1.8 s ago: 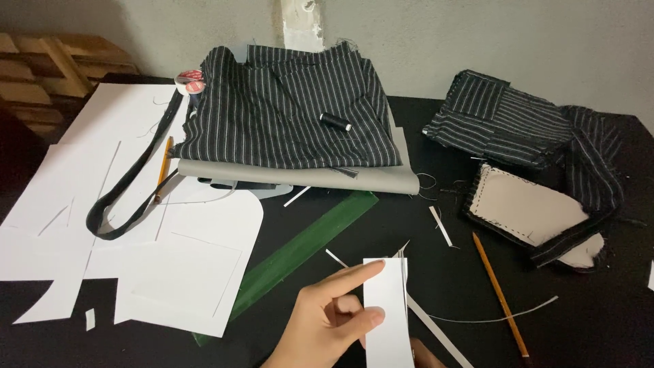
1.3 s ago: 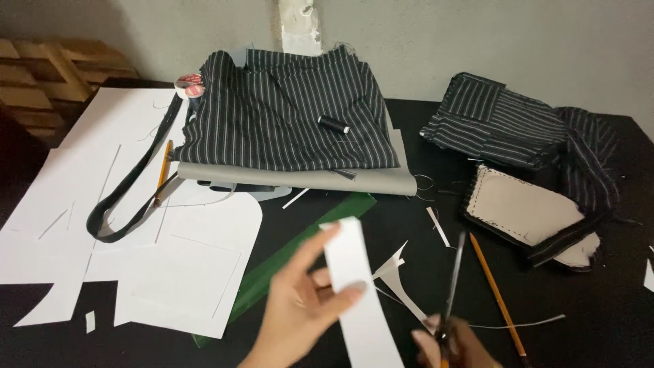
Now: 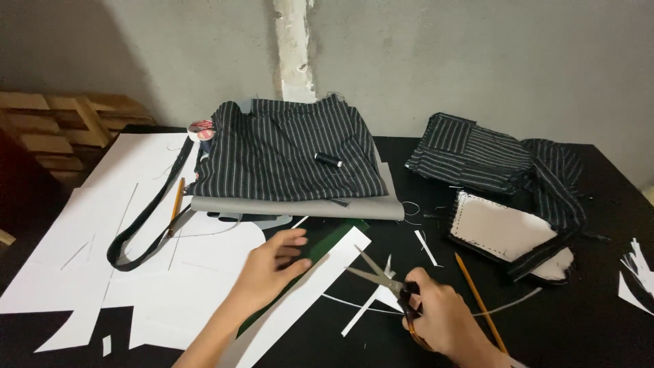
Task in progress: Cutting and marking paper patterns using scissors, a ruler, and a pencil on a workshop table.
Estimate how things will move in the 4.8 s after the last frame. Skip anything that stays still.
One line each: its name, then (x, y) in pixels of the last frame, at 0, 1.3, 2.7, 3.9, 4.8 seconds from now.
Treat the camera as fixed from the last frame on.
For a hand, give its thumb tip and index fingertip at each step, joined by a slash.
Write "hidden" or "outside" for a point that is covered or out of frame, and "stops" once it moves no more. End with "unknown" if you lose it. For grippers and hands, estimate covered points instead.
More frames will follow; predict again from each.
wide white paper strip: (296, 302) (284, 308) (301, 288) (351, 327) (402, 348)
scissors with amber handles: (399, 289) (371, 289) hidden (497, 270) (398, 270)
thin white paper offcut: (368, 305) (368, 305) (368, 305) (523, 332) (511, 304)
pointed white paper scrap: (386, 294) (376, 296) (634, 267) hidden hidden
curved paper sliver: (476, 315) hidden (636, 281) hidden hidden
left hand: (308, 265)/(303, 234) (356, 357)/(351, 350) (293, 315)/(289, 288) outside/(362, 346) (291, 295)/(284, 263)
right hand: (411, 320)/(409, 291) (382, 317)/(388, 294) (578, 276)/(589, 272) (502, 304)/(511, 271) (415, 287)/(413, 268)

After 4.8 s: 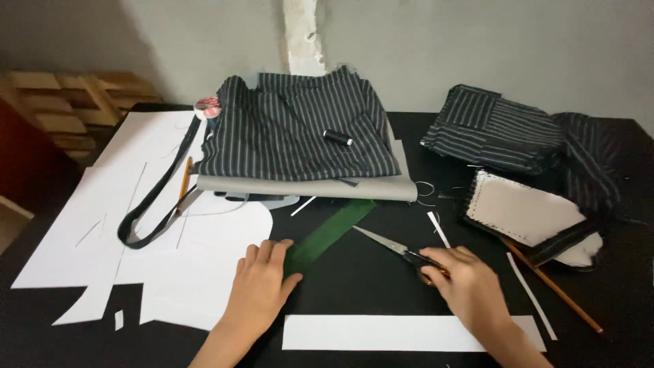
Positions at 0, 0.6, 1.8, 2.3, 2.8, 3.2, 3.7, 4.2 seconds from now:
wide white paper strip: (411, 333) (395, 342) (296, 321) (304, 303) (305, 290) (304, 284) (312, 273) (307, 264)
scissors with amber handles: (409, 255) (420, 259) (420, 259) (420, 259) (420, 259) (419, 257) (477, 233) (477, 233)
green transparent ruler: (298, 258) (315, 269) (359, 303) (376, 311) (370, 306) (387, 313) stops
left hand: (297, 277)/(290, 244) (318, 276)/(302, 245) (359, 331)/(358, 284) (362, 348)/(358, 296) (350, 329)/(354, 283) (342, 313)/(354, 272) (352, 309)/(365, 267) (365, 305)/(366, 260)
right hand: (426, 272)/(425, 252) outside/(387, 349) (397, 350)/(384, 316) (378, 356)/(379, 307) (363, 365)/(365, 298) (415, 333)/(402, 294) (394, 365)/(391, 296) outside/(379, 321)

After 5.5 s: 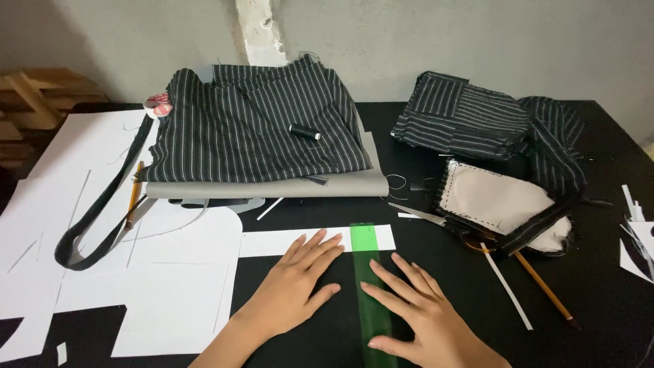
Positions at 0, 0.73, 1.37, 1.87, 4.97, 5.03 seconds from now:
wide white paper strip: (278, 242) (291, 242) stops
green transparent ruler: (374, 310) (373, 301) (372, 296) (372, 296) (370, 259) (370, 259)
orange pencil with dark end: (540, 282) (540, 282) (585, 329) (422, 272) hidden (424, 301)
left hand: (338, 287)/(342, 247) (372, 281)/(356, 242) (374, 281)/(357, 242) (370, 279)/(356, 240) (368, 255)/(362, 241) (369, 255)/(363, 241)
right hand: (370, 340)/(361, 284) (387, 321)/(389, 272) (596, 307)/(604, 294) (405, 332)/(418, 294) unknown

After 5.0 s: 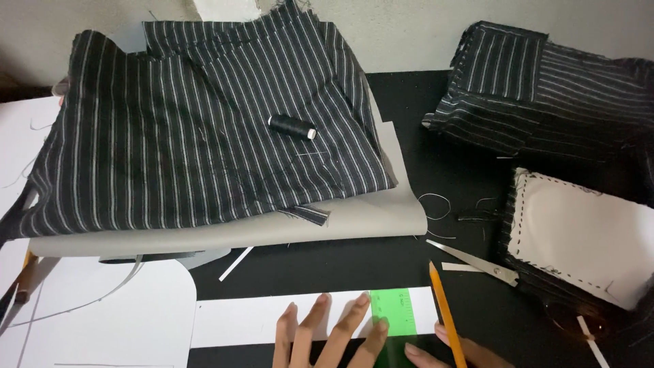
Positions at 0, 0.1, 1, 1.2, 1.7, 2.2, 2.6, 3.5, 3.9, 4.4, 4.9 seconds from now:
green transparent ruler: (396, 351) (397, 351) (399, 350) (399, 350) (399, 350) (411, 355) stops
orange pencil with dark end: hidden (453, 335) (479, 327) (488, 324) (471, 315) (474, 312) (474, 314) (478, 312) (479, 310) (472, 322) (473, 323)
left hand: (394, 343)/(384, 322) (395, 344)/(386, 322) (397, 342)/(388, 322) (392, 336)/(383, 323) (392, 337)/(384, 325) (398, 334)/(393, 321) (408, 338)/(396, 319) (410, 334)/(397, 315) (403, 325)/(396, 320) (401, 332)/(398, 325) (407, 339)/(400, 320)

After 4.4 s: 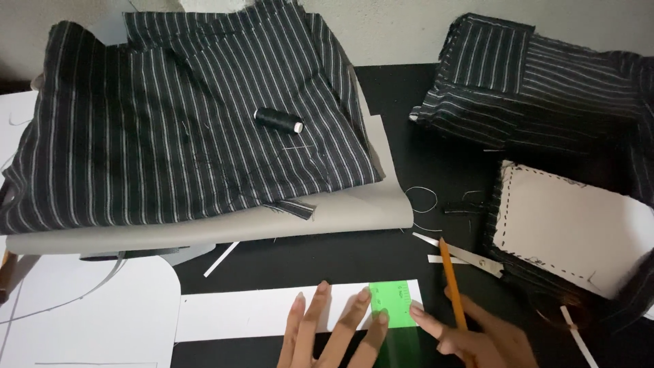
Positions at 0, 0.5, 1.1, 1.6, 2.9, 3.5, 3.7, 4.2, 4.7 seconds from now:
orange pencil with dark end: (460, 317) (460, 318) (463, 321) (477, 316) (465, 322) (568, 306) (503, 306) (532, 305) (569, 256)
left hand: (386, 328)/(383, 322) (392, 336)/(385, 317) (392, 340)/(384, 318) (386, 338)/(381, 316) (385, 332)/(382, 321) (379, 321)/(366, 332) (378, 326)/(371, 328) (381, 333)/(372, 328) (374, 343)/(391, 307)
right hand: (433, 347)/(437, 359) (435, 353)/(438, 334) (442, 366)/(450, 364) (456, 334)/(442, 326) (447, 337)/(419, 342) (550, 302)/(502, 281) (480, 294)/(459, 278) (482, 270)/(480, 260) (489, 250)/(446, 266)

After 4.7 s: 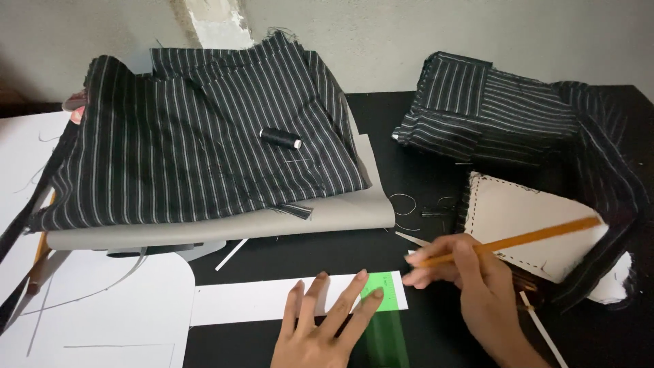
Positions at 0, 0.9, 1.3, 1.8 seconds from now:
orange pencil with dark end: (514, 241) (485, 242) (470, 238) (506, 312)
left hand: (363, 317)/(376, 288) outside/(377, 288) outside/(378, 289) outside/(367, 304)
right hand: (454, 239)/(422, 256) (415, 255)/(406, 277) (412, 263)/(402, 282) (453, 273)/(423, 268)

